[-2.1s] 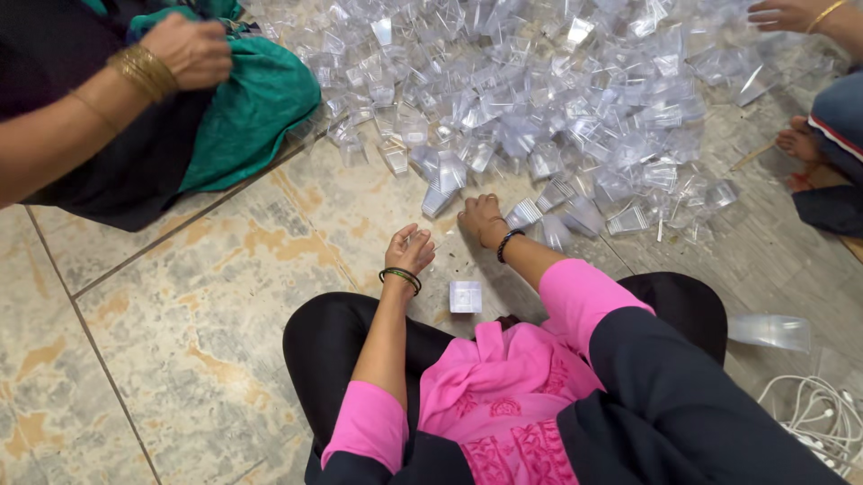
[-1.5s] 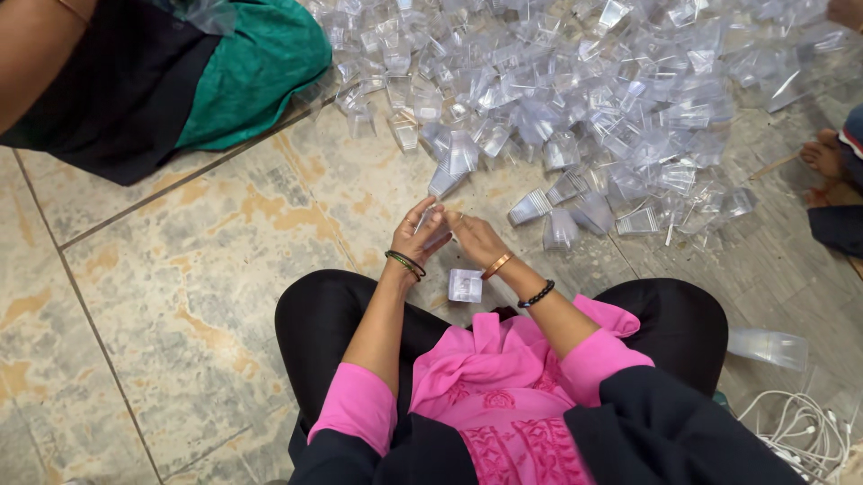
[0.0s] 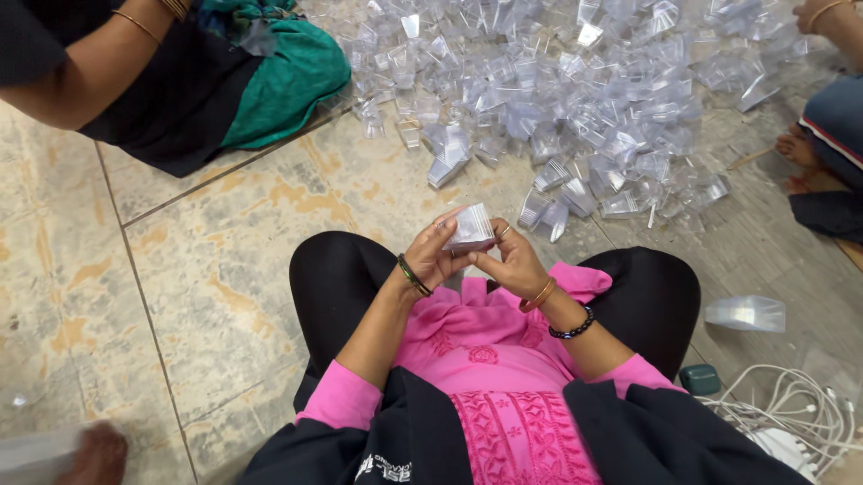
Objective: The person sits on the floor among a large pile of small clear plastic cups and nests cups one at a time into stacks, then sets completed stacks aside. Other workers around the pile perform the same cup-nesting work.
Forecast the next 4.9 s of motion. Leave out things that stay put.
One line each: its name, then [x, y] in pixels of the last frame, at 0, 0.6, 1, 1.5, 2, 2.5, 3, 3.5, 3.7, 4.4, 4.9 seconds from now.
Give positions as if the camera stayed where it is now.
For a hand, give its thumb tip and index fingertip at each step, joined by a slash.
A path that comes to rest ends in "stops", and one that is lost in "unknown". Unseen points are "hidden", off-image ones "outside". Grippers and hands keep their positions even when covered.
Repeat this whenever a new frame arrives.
tall stack of clear plastic cups: [456, 259] [457, 253] [457, 249] [483, 235] [481, 242] [489, 243] [493, 227] [477, 215] [468, 227] [489, 212] [489, 212]
left hand: [447, 223]/[466, 209] [460, 263]/[441, 192] [459, 276]/[459, 244] [446, 207]/[469, 228] [446, 229]/[464, 245] [470, 246]/[475, 237] [465, 237]/[465, 226] [431, 220]/[437, 213] [423, 225]/[421, 209] [468, 302]/[472, 259] [486, 297]/[493, 256]
right hand: [470, 257]/[471, 232] [483, 243]/[483, 227] [452, 249]/[445, 239] [519, 228]/[510, 222] [513, 248]/[510, 232] [500, 251]/[520, 219] [499, 232]/[521, 201] [460, 229]/[482, 204] [459, 247]/[470, 218] [475, 309]/[465, 304] [589, 281]/[591, 280]

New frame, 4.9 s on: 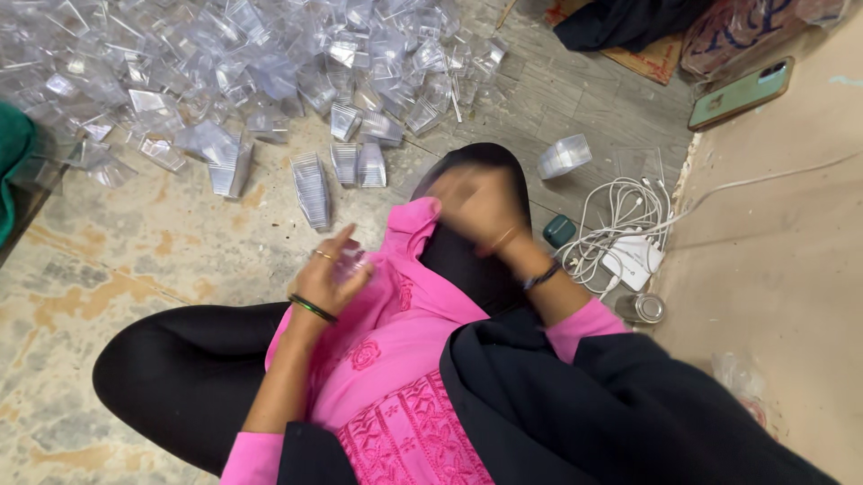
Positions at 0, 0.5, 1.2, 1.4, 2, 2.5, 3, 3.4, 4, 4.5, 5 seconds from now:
tall stack of clear plastic cups: [311, 191] [311, 191] [310, 191] [303, 239] [297, 247] [299, 248] [306, 253] [308, 257] [317, 264] stops
left hand: [366, 270]/[348, 229] [248, 228]/[253, 225] [322, 224]/[300, 205] [291, 227]/[303, 215] [288, 233]/[329, 222] [290, 235]/[332, 228] [299, 239]/[333, 233] [302, 238]/[341, 236] [317, 240]/[350, 243] stops
right hand: [445, 200]/[447, 197] [406, 162]/[423, 143] [310, 202]/[331, 146] [311, 231]/[309, 195] [327, 195]/[314, 208] [332, 206]/[316, 204] [338, 213]/[322, 211] [343, 221]/[328, 217] [357, 229]/[347, 226] [365, 223]/[349, 221] [359, 219]/[352, 214]

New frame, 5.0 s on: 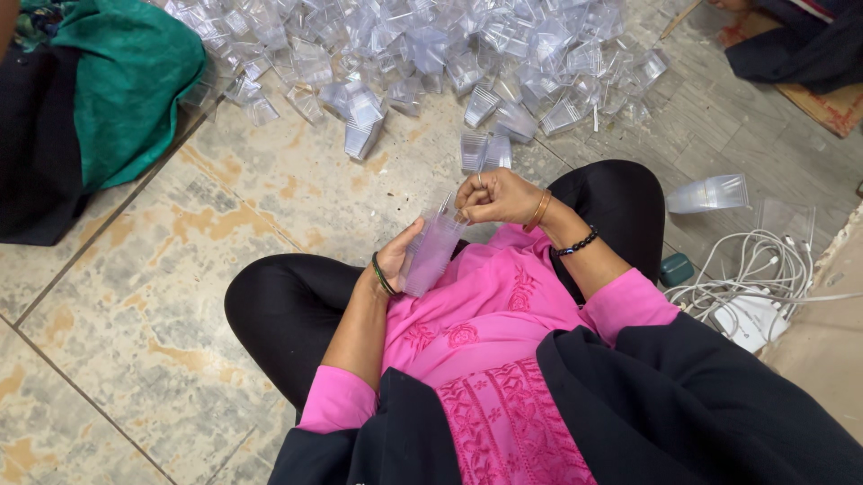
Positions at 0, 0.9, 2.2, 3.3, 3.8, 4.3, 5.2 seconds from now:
tall stack of clear plastic cups: [430, 256] [424, 264] [437, 277] [436, 284] [429, 288] [433, 279] [455, 275]
left hand: [419, 219]/[447, 233] [411, 217]/[434, 217] [427, 223]/[454, 236] [437, 229]/[460, 250] [429, 232]/[450, 252] [424, 225]/[448, 239] [469, 233]/[466, 219]
right hand: [468, 214]/[461, 207] [482, 188]/[477, 181] [504, 176]/[497, 157] [472, 255]/[463, 223] [479, 237]/[485, 215] [698, 180]/[743, 194] [524, 199]/[525, 197]

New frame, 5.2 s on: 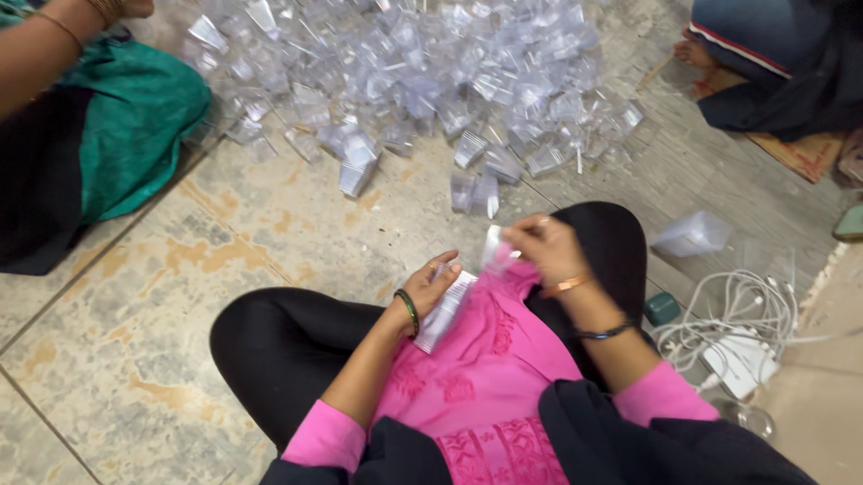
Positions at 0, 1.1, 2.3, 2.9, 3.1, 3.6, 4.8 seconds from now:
tall stack of clear plastic cups: [444, 310] [388, 248] [426, 300] [417, 296] [400, 297] [297, 266] hidden
short stack of clear plastic cups: [469, 148] [439, 155] [449, 225] [472, 194] [472, 199] [474, 205] [415, 245]
left hand: [457, 268]/[456, 255] [397, 226]/[402, 224] [427, 243]/[428, 222] [377, 231]/[402, 226] [363, 228]/[402, 228] [287, 196]/[284, 190] [393, 233]/[381, 211]
right hand: [511, 236]/[512, 234] [445, 166]/[444, 157] [455, 227]/[454, 227] [480, 187]/[481, 190] [480, 191]/[482, 195] [476, 195]/[478, 200] [431, 247]/[423, 240]

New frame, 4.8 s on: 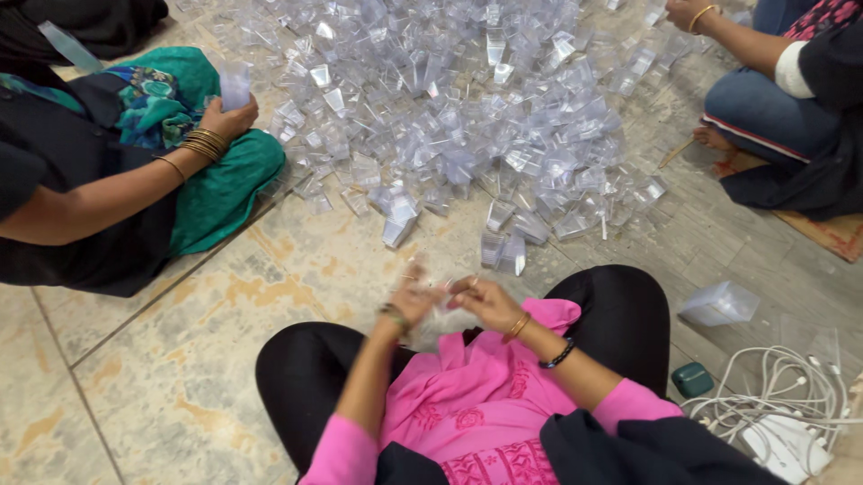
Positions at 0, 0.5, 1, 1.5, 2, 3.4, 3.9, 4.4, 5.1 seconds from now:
short stack of clear plastic cups: [445, 296] [425, 298] [432, 302] [435, 305] [435, 303] [438, 297] [433, 300] [426, 303] [455, 312]
short stack of clear plastic cups: [492, 251] [492, 251] [492, 251] [488, 254] [468, 274] [454, 296] [456, 285] [466, 293] hidden
left hand: [425, 285]/[416, 264] [431, 280]/[423, 280] [447, 291]/[432, 286] [450, 291]/[432, 284] [449, 288]/[441, 276] [456, 294]/[449, 272] [438, 277]/[436, 272] [409, 259]/[439, 269] [459, 302]/[456, 287]
right hand: [459, 300]/[452, 294] [513, 219]/[545, 177] [476, 262]/[491, 223] [483, 265]/[486, 235] [460, 270]/[465, 261] [452, 299]/[444, 296] [467, 280]/[460, 274] [455, 290]/[457, 276] [459, 325]/[450, 317]

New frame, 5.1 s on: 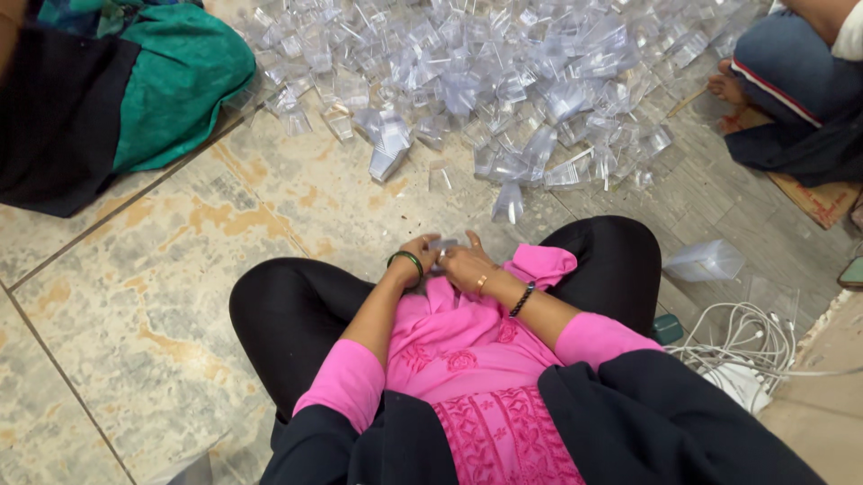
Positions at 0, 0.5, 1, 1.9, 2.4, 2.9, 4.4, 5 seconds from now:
small bunch of clear plastic cups: hidden [479, 169] [411, 226] [420, 226] [427, 233] hidden hidden hidden
short stack of clear plastic cups: [508, 203] [508, 203] [508, 203] [508, 203] [508, 203] [508, 203] [487, 179] [489, 181]
left hand: [443, 244]/[441, 228] [437, 231]/[429, 224] [406, 197]/[411, 196] [414, 203]/[421, 202] [431, 223]/[431, 202] [444, 235]/[441, 222] [382, 197]/[385, 190] [396, 195]/[393, 196]
right hand: [443, 267]/[435, 259] [473, 168]/[477, 146] [418, 191]/[412, 181] [424, 215]/[424, 199] [437, 242]/[428, 223] [453, 270]/[442, 260] [489, 194]/[490, 147] [478, 204]/[497, 167]

